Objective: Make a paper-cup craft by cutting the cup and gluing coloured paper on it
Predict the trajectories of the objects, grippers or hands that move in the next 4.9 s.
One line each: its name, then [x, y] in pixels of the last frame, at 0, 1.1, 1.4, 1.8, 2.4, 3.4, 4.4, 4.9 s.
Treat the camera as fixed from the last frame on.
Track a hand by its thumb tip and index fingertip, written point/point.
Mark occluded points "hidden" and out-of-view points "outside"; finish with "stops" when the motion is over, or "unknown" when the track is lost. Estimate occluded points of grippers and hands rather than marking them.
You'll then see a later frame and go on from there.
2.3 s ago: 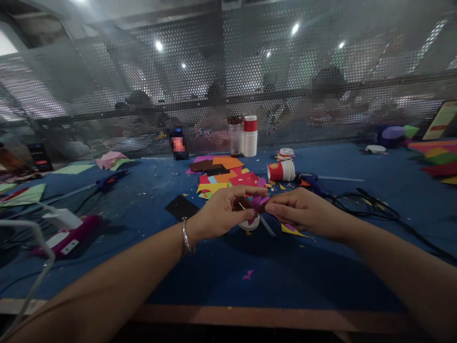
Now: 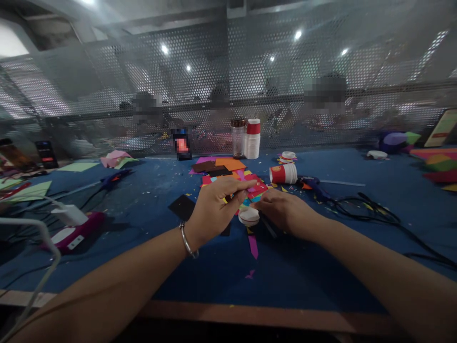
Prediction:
translucent pen: [270, 229] [270, 232] [275, 231] [272, 202] [302, 185] [308, 223] stops
left hand: [247, 191]/[260, 186] [242, 193]/[255, 184] [242, 192]/[255, 187] [252, 203]/[262, 199] [278, 267]/[281, 257] [319, 324]/[287, 258] [314, 324]/[286, 256] [311, 327]/[287, 257]
right hand: [261, 209]/[253, 212] [264, 214]/[266, 219] [273, 219]/[272, 224] [278, 201]/[274, 206] [283, 197]/[285, 197] [286, 229]/[288, 231] stops

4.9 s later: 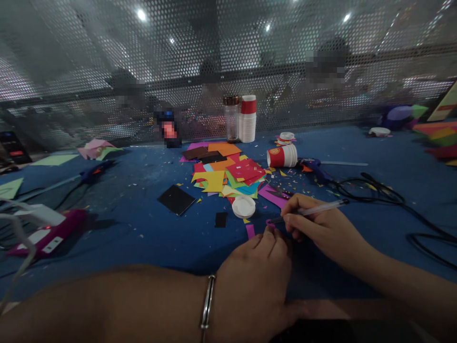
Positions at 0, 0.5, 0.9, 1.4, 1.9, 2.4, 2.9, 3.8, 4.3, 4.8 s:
left hand: [314, 316]/[287, 245] [320, 316]/[289, 247] [324, 317]/[287, 250] [328, 318]/[288, 249] [322, 316]/[288, 250] [322, 317]/[287, 250] [328, 315]/[288, 251] [325, 316]/[287, 248] [327, 316]/[288, 246] [330, 319]/[289, 249]

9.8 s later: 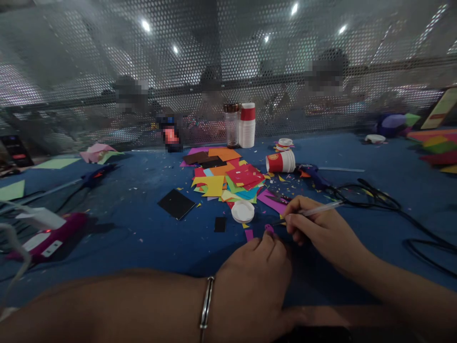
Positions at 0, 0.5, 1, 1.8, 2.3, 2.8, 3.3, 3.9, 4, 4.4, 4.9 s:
small purple paper cutout: [269, 229] [269, 229] [269, 229] [269, 228] [269, 228] [268, 226] [269, 216] [270, 202] [269, 195] [264, 208] [266, 212]
translucent pen: [310, 212] [310, 213] [308, 214] [307, 214] [322, 209] [309, 224] [295, 221] [309, 224] stops
left hand: [326, 327]/[287, 257] [324, 322]/[288, 252] [325, 325]/[288, 254] [327, 323]/[287, 250] [322, 322]/[286, 254] [303, 303]/[282, 251] [272, 227]/[276, 230] [271, 227]/[276, 225] [259, 211]/[264, 211] [235, 192]/[232, 194] [231, 194]/[231, 192]
right hand: [284, 218]/[288, 222] [283, 217]/[288, 222] [284, 222]/[285, 225] [283, 222]/[285, 225] [289, 204]/[287, 207] [303, 207]/[285, 207] [296, 211]/[286, 215] [266, 197]/[277, 214] [264, 194]/[276, 208] [264, 209]/[274, 216] [268, 212]/[278, 219]

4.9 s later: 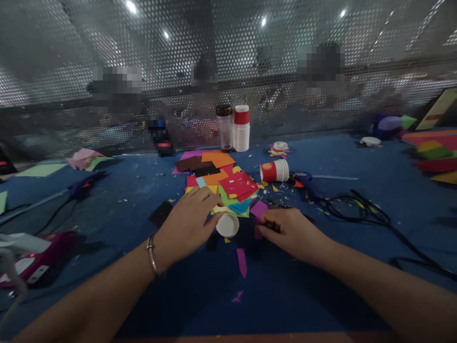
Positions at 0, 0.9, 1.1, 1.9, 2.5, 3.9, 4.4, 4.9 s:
small black paper square: [212, 242] [213, 230] [211, 195] [220, 201] [225, 207] [229, 202] [232, 206] [232, 207]
blue hot glue gun: [303, 180] [303, 180] [309, 180] [316, 170] [331, 153] [292, 194] [286, 200] [287, 201]
left hand: [222, 212]/[223, 208] [217, 237]/[213, 235] [223, 199]/[217, 199] [227, 204]/[226, 203] [233, 210]/[229, 209] [234, 215]/[232, 196] [237, 218]/[234, 200] [237, 220]/[235, 202]
right hand: [261, 228]/[270, 236] [291, 195]/[291, 200] [307, 189]/[311, 190] [322, 181]/[323, 181] [333, 164]/[340, 169] [283, 211]/[299, 225] [282, 215]/[292, 224] [285, 217]/[304, 228]

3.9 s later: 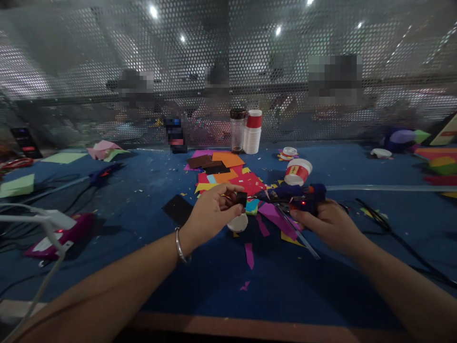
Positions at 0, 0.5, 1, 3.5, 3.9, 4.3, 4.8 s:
blue hot glue gun: [301, 195] [295, 201] [296, 202] [335, 177] [309, 179] [306, 185] [306, 185]
right hand: [292, 210]/[306, 225] [291, 215]/[299, 224] [293, 217]/[311, 229] [321, 173]/[327, 181] [297, 185]/[318, 195] [268, 216]/[267, 214] [265, 226]/[266, 227]

